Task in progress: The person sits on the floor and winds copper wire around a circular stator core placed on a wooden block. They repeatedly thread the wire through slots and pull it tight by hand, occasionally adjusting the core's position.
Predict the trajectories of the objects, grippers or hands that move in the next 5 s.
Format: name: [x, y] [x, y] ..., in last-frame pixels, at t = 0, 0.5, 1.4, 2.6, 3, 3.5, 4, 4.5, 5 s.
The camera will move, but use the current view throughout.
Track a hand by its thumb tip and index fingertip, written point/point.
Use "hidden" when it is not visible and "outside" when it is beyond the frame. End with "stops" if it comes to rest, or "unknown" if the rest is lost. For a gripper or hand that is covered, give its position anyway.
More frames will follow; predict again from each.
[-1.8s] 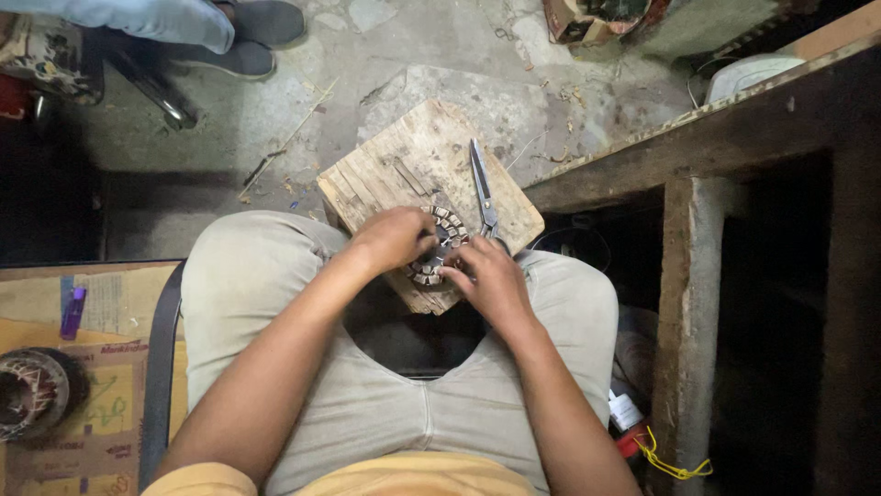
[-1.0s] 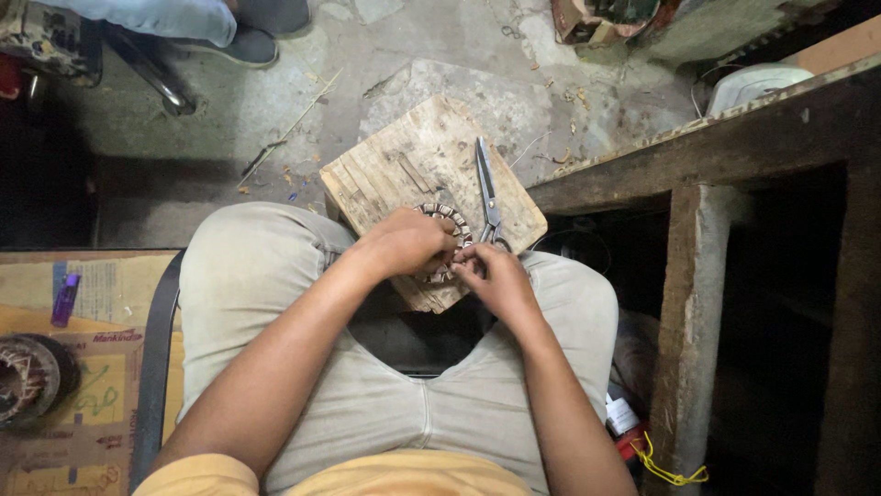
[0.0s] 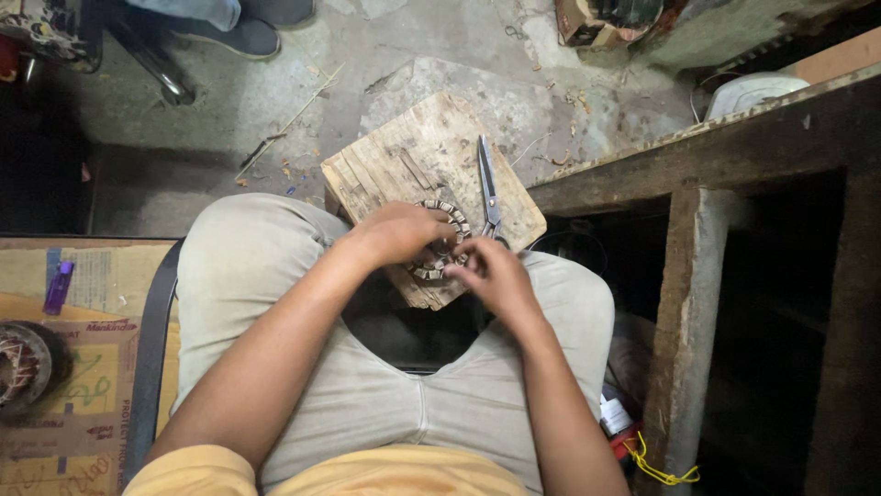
white binding string: [452, 254] [456, 259] [450, 260] [445, 267] [466, 255] [493, 340] [441, 273] [443, 269] [436, 264]
circular stator core with copper coils: [435, 241] [437, 244] [432, 241] [436, 241] [435, 240] [436, 268] [434, 243] stops
left hand: [428, 257]/[445, 245] [426, 244]/[439, 243] [445, 266]/[442, 249] [450, 250]/[450, 245] [434, 245]/[433, 239] [441, 292]/[439, 281] [439, 290]/[435, 254] [437, 277]/[431, 265] [422, 232]/[421, 228]
right hand: [449, 270]/[460, 255] [463, 261]/[464, 286] [449, 279]/[453, 269] [444, 270]/[458, 260] [497, 239]/[474, 257] [506, 371]/[504, 361] [440, 287]/[450, 271] [447, 276]/[454, 271] [438, 276]/[448, 262]

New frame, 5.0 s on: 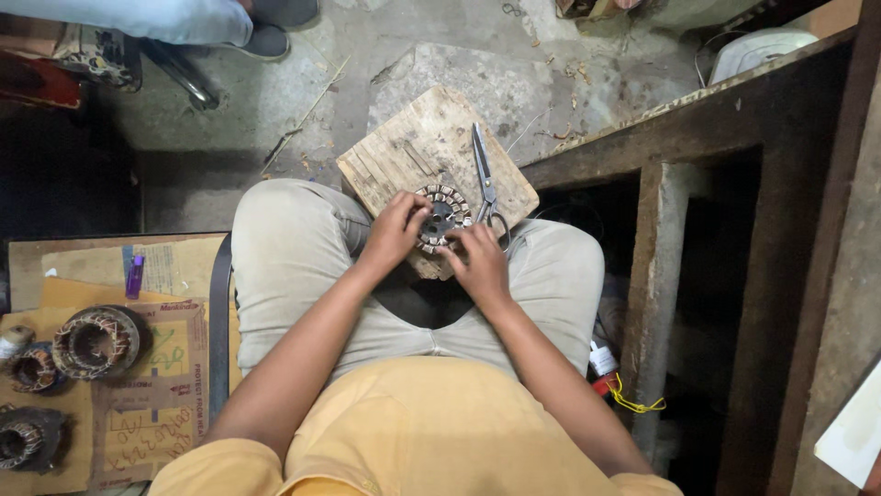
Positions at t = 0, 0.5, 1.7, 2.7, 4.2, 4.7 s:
left hand: [426, 209]/[425, 205] [435, 235]/[432, 224] [429, 222]/[431, 213] [429, 204]/[429, 200] stops
right hand: [443, 248]/[451, 235] [495, 231]/[475, 255] [452, 255]/[461, 259] [439, 238]/[443, 236] [456, 224]/[463, 224] [435, 242]/[436, 248]

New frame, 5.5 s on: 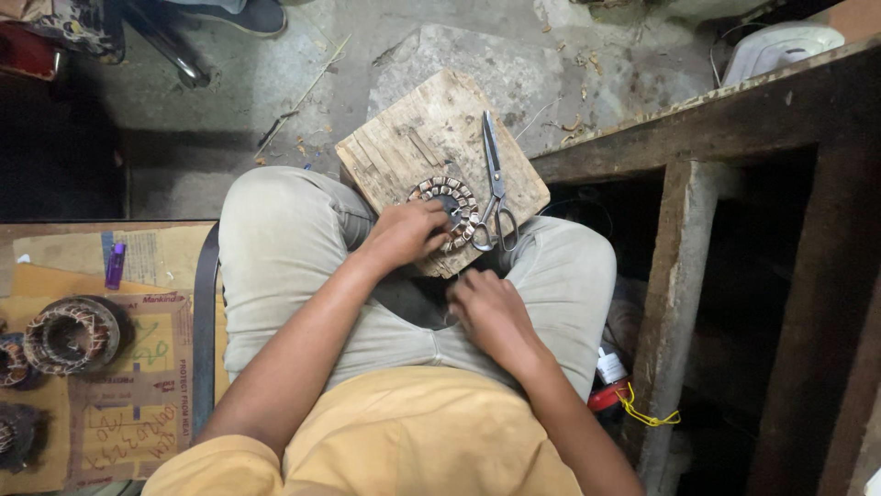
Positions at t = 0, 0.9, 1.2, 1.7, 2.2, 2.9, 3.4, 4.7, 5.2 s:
white binding string: [453, 292] [455, 284] [492, 277] [460, 268] [446, 234] [457, 242] [444, 213] [447, 263] [443, 263]
left hand: [445, 240]/[444, 229] [441, 210]/[442, 203] [444, 228]/[444, 219] [446, 235]/[440, 226] [446, 212]/[444, 204] [444, 234]/[455, 219] [437, 191]/[435, 178] [454, 243]/[454, 230] [453, 246]/[448, 234]
right hand: [458, 316]/[456, 297] [480, 230]/[474, 265] [544, 303]/[520, 327] [459, 292]/[462, 277] [443, 243]/[451, 239] [442, 249]/[457, 234] [471, 237]/[450, 245] [437, 300]/[437, 290] [440, 297]/[442, 288]

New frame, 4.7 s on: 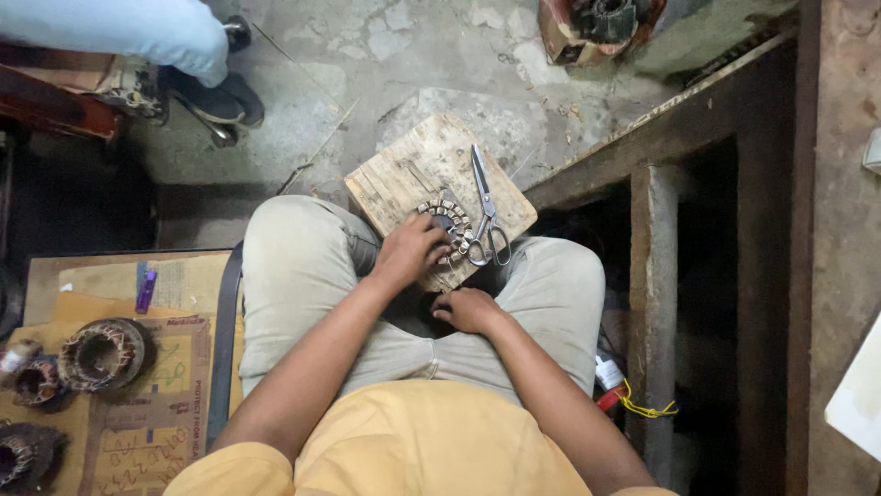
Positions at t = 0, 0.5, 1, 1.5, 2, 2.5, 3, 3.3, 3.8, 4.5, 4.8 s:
white binding string: [443, 282] [440, 284] [444, 294] [442, 290] [432, 296] [435, 302] [439, 298] [442, 299] [438, 293] [425, 307] [415, 321]
left hand: [446, 253]/[445, 242] [445, 257]/[440, 247] [447, 257]/[440, 251] [446, 257]/[439, 251] [442, 254]/[440, 245] [440, 263]/[445, 253] [429, 236]/[431, 226] [439, 255]/[433, 246] [437, 255]/[405, 266] [408, 318]/[408, 296] [427, 247]/[428, 239]
right hand: [436, 316]/[436, 309] [439, 315]/[441, 308] [449, 325]/[449, 320] [457, 322]/[438, 310] [463, 324]/[436, 314] [459, 337]/[433, 324] [452, 333]/[440, 324] [449, 333]/[442, 325] [439, 323]/[445, 318] stops

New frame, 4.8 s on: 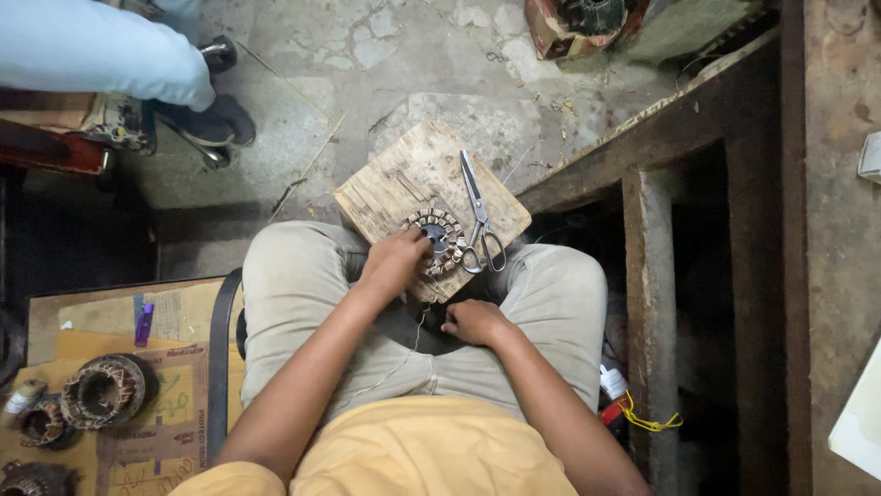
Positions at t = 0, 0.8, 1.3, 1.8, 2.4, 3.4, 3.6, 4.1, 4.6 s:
white binding string: [416, 338] [413, 337] [408, 340] [414, 335] [424, 282] [431, 335] [424, 291] [435, 288] [428, 276]
left hand: [424, 262]/[425, 254] [427, 268]/[426, 259] [428, 266]/[426, 259] [437, 273]/[430, 268] [418, 324]/[411, 299] [430, 342]/[438, 343] [407, 331]/[423, 323] [415, 314]/[425, 317] [415, 288]/[417, 290]
right hand: [445, 331]/[454, 324] [443, 281]/[447, 275] [448, 273]/[452, 266] [441, 280]/[447, 261] [423, 313]/[427, 293] [467, 285]/[462, 284] [461, 274]/[462, 265] [443, 258]/[449, 255] [435, 269]/[443, 267]

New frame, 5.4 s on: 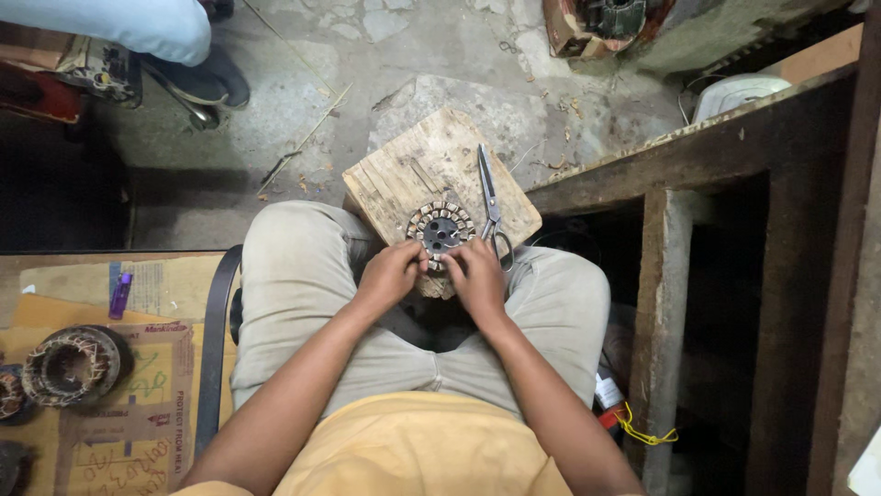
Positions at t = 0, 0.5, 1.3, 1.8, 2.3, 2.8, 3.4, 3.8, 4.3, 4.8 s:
white binding string: [434, 259] [435, 256] [439, 253] [497, 237] [520, 304] [465, 264] [453, 265] [449, 250] stops
left hand: [414, 265]/[419, 263] [415, 260]/[420, 256] [416, 256]/[423, 248] [420, 255]/[426, 250] [430, 255]/[429, 247] [442, 267]/[437, 251] [451, 287]/[451, 284] [444, 256]/[443, 247] [450, 247]/[443, 241] [444, 258]/[438, 251]
right hand: [446, 259]/[454, 259] [440, 264]/[451, 253] [447, 252]/[453, 251] [526, 228]/[492, 216] [506, 327]/[499, 336] [478, 285]/[478, 273] [461, 254]/[462, 248] [452, 259]/[460, 250] [456, 259]/[455, 244] [456, 251]/[457, 241]

